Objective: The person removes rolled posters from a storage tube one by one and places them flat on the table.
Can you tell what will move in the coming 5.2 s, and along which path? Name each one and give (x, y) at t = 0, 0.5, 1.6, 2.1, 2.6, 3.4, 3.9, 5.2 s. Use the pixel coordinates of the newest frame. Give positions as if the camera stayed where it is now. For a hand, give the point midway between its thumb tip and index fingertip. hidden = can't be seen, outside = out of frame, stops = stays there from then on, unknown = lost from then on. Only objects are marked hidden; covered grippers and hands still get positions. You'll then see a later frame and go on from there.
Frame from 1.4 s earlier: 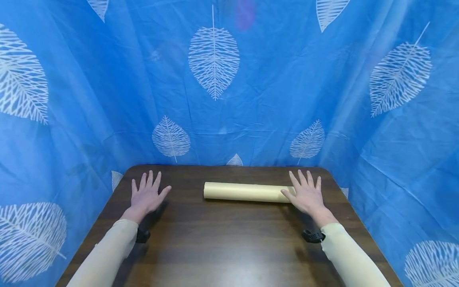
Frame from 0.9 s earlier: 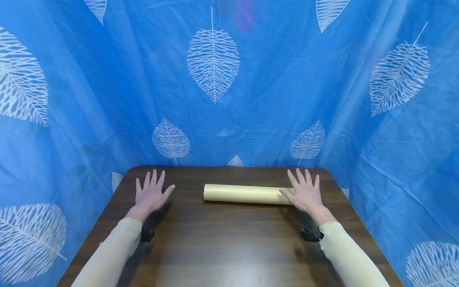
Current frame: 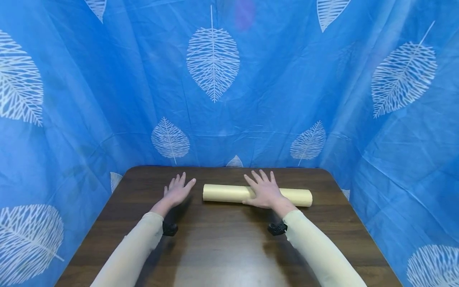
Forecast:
pale yellow storage tube: (257, 195) (258, 196) (260, 183) stops
left hand: (190, 177) (200, 185) (214, 183) (215, 184) (218, 183) (220, 181) (217, 180) (216, 181)

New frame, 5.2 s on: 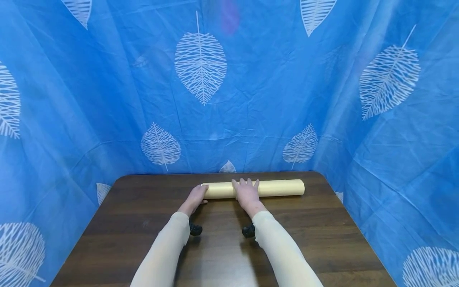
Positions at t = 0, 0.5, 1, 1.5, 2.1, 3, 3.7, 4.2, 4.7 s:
right hand: (236, 190) (236, 189) (236, 189) (235, 187) (207, 190) (209, 189) stops

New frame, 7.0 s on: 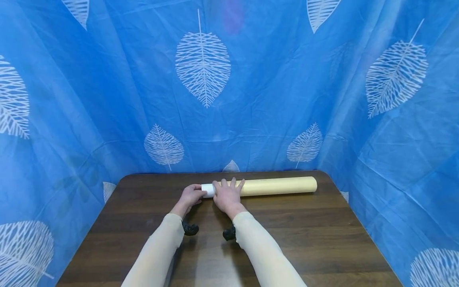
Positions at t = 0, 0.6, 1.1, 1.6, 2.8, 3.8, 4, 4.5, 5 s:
left hand: (206, 190) (203, 191) (201, 191) (199, 190) (196, 190) (193, 191) (192, 191) (190, 191) (188, 191)

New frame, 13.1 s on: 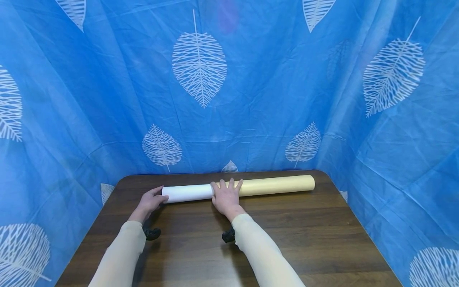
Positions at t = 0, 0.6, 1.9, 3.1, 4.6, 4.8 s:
white rolled poster: (187, 193) (187, 194) (182, 194) (181, 194) stops
left hand: (165, 192) (163, 192) (154, 194) (153, 194) (146, 196) (145, 196)

